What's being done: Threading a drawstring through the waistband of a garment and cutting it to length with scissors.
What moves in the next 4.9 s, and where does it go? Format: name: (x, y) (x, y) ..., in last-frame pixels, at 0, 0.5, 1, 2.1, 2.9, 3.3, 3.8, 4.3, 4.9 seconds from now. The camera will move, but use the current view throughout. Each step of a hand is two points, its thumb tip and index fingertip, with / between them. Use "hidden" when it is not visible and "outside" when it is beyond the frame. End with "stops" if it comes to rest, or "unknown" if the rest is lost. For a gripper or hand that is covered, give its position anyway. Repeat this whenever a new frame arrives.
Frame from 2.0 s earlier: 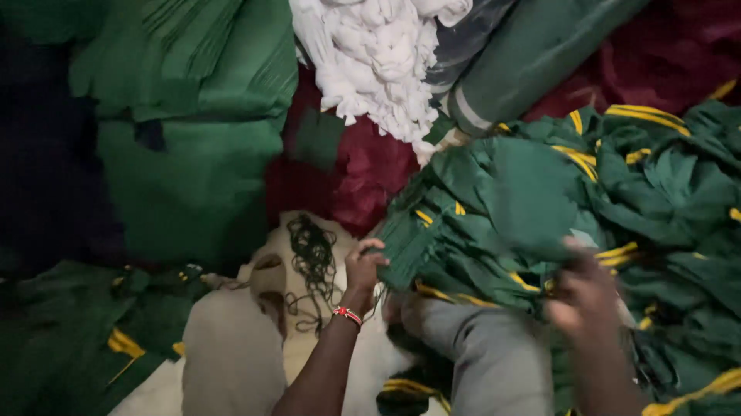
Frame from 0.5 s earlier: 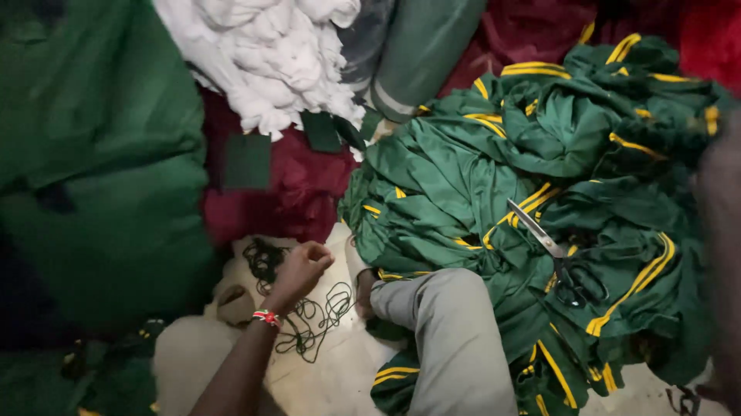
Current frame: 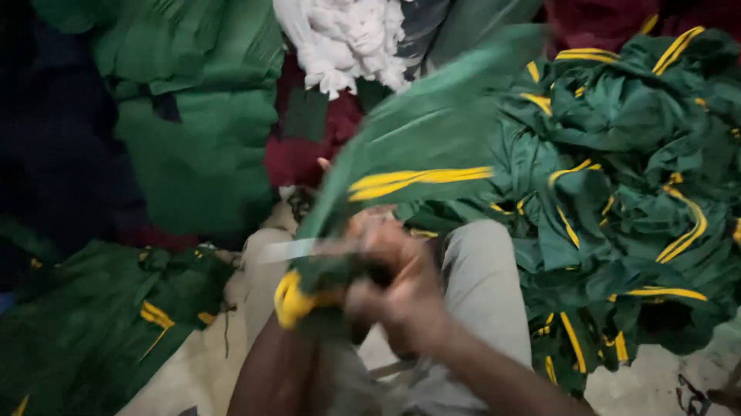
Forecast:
green shorts with yellow stripes: (399, 162) (362, 216) (283, 230) (329, 277) (350, 291) (344, 269) (351, 286) (372, 300) (374, 304)
dark green drawstring cord: (328, 229) (291, 252) (300, 303) (276, 250) (282, 238) (288, 248) (282, 246) (289, 260) (290, 251)
thin metal threading needle: (295, 248) (346, 236) (373, 229) (376, 236) (384, 234) (376, 236) (387, 222) (398, 222) (402, 234)
left hand: (343, 183)/(355, 178) (367, 249)/(364, 224) (263, 207)/(274, 200) (319, 264)/(325, 242) (334, 256)/(334, 247) (378, 294)/(368, 287) (345, 279)/(312, 245) (380, 299)/(375, 255) (375, 296)/(380, 280)
right hand: (344, 288)/(344, 277) (420, 199)/(423, 218) (359, 233)/(389, 230) (360, 238)/(397, 243) (356, 249)/(392, 243) (359, 243)/(380, 242) (381, 251)/(384, 245) (396, 256)/(408, 244) (397, 233)/(406, 237)

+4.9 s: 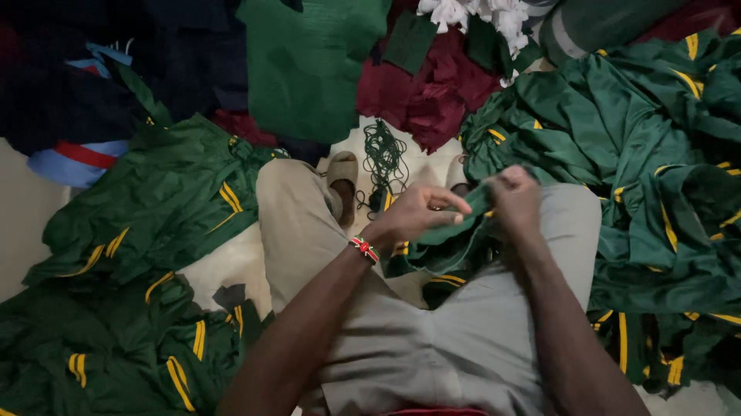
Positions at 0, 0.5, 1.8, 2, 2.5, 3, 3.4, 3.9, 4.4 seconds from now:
green shorts with yellow stripes: (449, 233) (412, 218) (420, 240) (428, 239) (433, 228) (435, 230) (444, 226) (446, 221) (443, 207)
dark green drawstring cord: (382, 162) (378, 147) (380, 157) (375, 152) (369, 151) (371, 157) (373, 158) (374, 155) (372, 137)
thin metal threading needle: (496, 178) (462, 182) (470, 197) hidden hidden hidden hidden hidden hidden
left hand: (461, 221)/(470, 208) (419, 193)/(433, 173) (440, 221)/(464, 197) (442, 209)/(439, 176) (422, 192)/(420, 182) (437, 191)/(435, 185) (443, 192)/(439, 191) (448, 176)/(427, 196) (442, 178)/(434, 174)
right hand: (491, 175)/(498, 182) (478, 168)/(478, 205) (440, 200)/(450, 158) (439, 190)/(441, 190) (454, 192)/(462, 185) (444, 186)/(454, 171) (470, 175)/(479, 183) (470, 165)/(477, 168) (464, 171)/(474, 175)

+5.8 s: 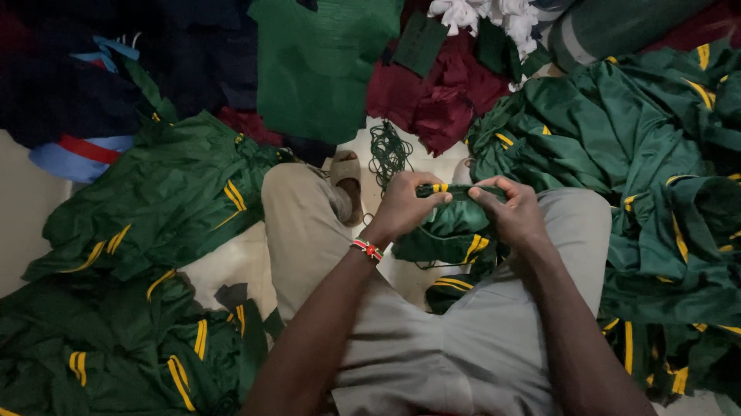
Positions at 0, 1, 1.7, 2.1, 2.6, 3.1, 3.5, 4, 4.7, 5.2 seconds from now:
green shorts with yellow stripes: (452, 229) (449, 226) (455, 230) (478, 207) (477, 201) (460, 206) (458, 220) (458, 238) (466, 203) (492, 203)
dark green drawstring cord: (389, 156) (387, 154) (388, 168) (389, 158) (384, 154) (383, 134) (391, 149) (395, 160) (382, 156) (394, 160)
left hand: (449, 194)/(448, 186) (420, 200)/(438, 184) (469, 196)/(457, 205) (467, 183)/(456, 191) (453, 178)/(431, 213) (450, 154)/(449, 154) (425, 191)/(442, 174) (469, 198)/(469, 204) (462, 177)/(454, 189) (472, 179)/(465, 210)
right hand: (473, 190)/(473, 187) (465, 195)/(472, 190) (474, 175)/(468, 192) (543, 179)/(547, 180) (559, 183)/(560, 163) (479, 165)/(496, 166) (470, 184)/(480, 175) (484, 187)/(483, 196) (540, 164)/(538, 171) (555, 165)/(559, 152)

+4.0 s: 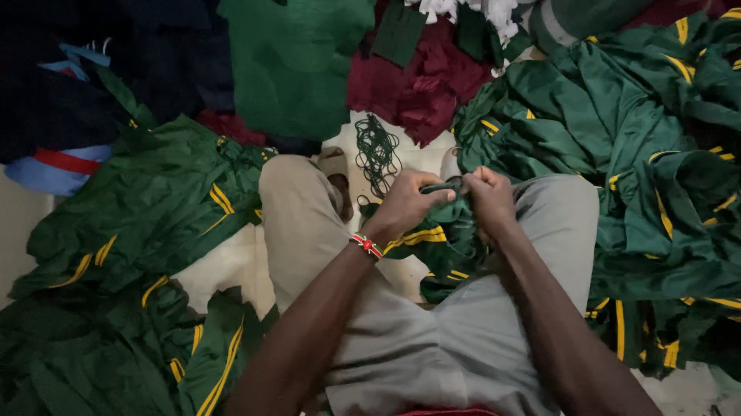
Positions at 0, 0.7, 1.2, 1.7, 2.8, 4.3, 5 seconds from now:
green shorts with yellow stripes: (442, 231) (449, 196) (472, 195) (442, 227) (449, 230) (457, 210) (456, 214)
dark green drawstring cord: (375, 156) (361, 153) (371, 157) (371, 150) (370, 161) (358, 157) (370, 144)
left hand: (450, 191)/(451, 197) (441, 170)/(434, 182) (447, 173)/(442, 205) (457, 158)/(464, 161) (446, 206)/(443, 210) (465, 154)/(443, 176) (409, 195)/(434, 176)
right hand: (466, 178)/(466, 187) (520, 152)/(519, 159) (535, 153)/(537, 139) (443, 164)/(447, 134) (480, 183)/(484, 188) (481, 183)/(482, 143) (510, 170)/(515, 178)

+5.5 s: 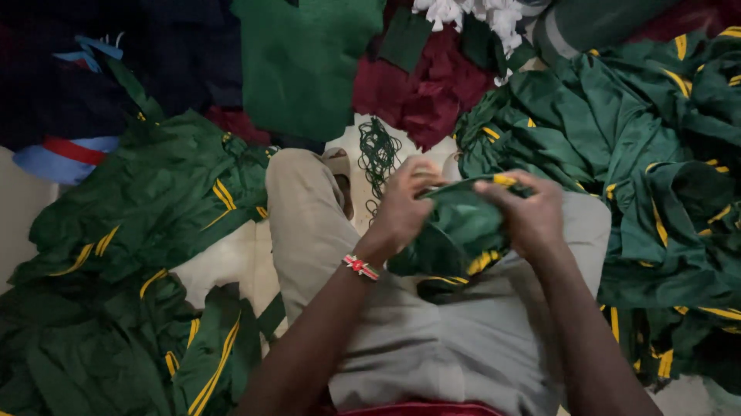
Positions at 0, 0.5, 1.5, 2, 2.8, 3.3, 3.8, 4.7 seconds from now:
green shorts with yellow stripes: (457, 231) (454, 249) (446, 249) (432, 246) (457, 232) (467, 237) (457, 226) (370, 172)
dark green drawstring cord: (377, 159) (379, 175) (379, 176) (381, 171) (381, 172) (382, 170) (380, 164) (407, 200)
thin metal threading needle: hidden hidden (447, 200) hidden hidden (539, 184) (517, 177) (561, 151)
left hand: (430, 211)/(438, 171) (466, 212)/(463, 208) (459, 192)/(458, 199) (464, 181)/(464, 175) (476, 208)/(452, 174) (453, 223)/(456, 221) (451, 209)/(438, 218) (413, 172)/(409, 177)
right hand: (476, 188)/(489, 184) (461, 199)/(458, 183) (462, 199)/(466, 212) (462, 189)/(452, 193) (495, 181)/(471, 171) (574, 162)/(556, 171) (495, 181)/(489, 181) (529, 176)/(541, 175)

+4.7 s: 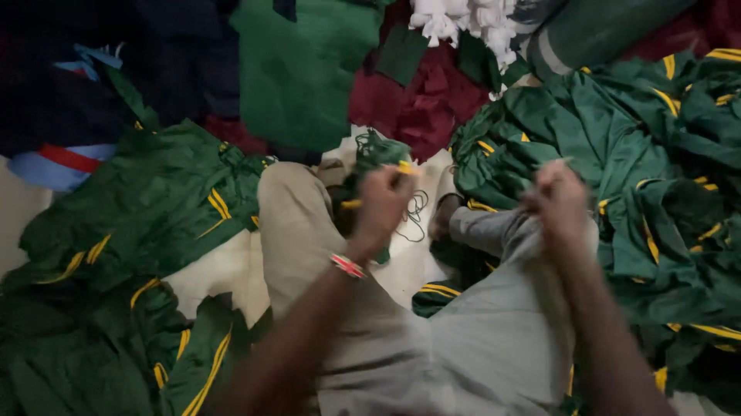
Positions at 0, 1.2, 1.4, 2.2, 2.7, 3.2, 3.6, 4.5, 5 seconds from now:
green shorts with yellow stripes: (373, 179) (446, 226) (442, 186) (483, 181) (550, 235) (509, 231) (484, 218) stops
black-handled scissors: hidden hidden hidden hidden hidden (689, 234) (685, 236) (613, 254) (553, 269)
dark green drawstring cord: (408, 208) (362, 159) (376, 180) (407, 226) (433, 185) (463, 136) (434, 137) (446, 187) (421, 196)
thin metal threading needle: (560, 162) (516, 168) (521, 141) (579, 187) (677, 229) outside hidden hidden hidden
left hand: (416, 180)/(411, 185) (446, 193)/(446, 160) (430, 149)/(416, 144) (457, 98)/(447, 108) (512, 151)/(507, 170) (538, 185)/(510, 189) (498, 184)/(486, 198) (418, 182)/(417, 193) (393, 194)/(387, 206)
right hand: (529, 186)/(541, 185) (487, 202)/(513, 202) (479, 171)/(498, 169) (551, 216)/(571, 204) (709, 306)/(729, 302) (711, 271)/(730, 270) (662, 263)/(688, 233) unknown

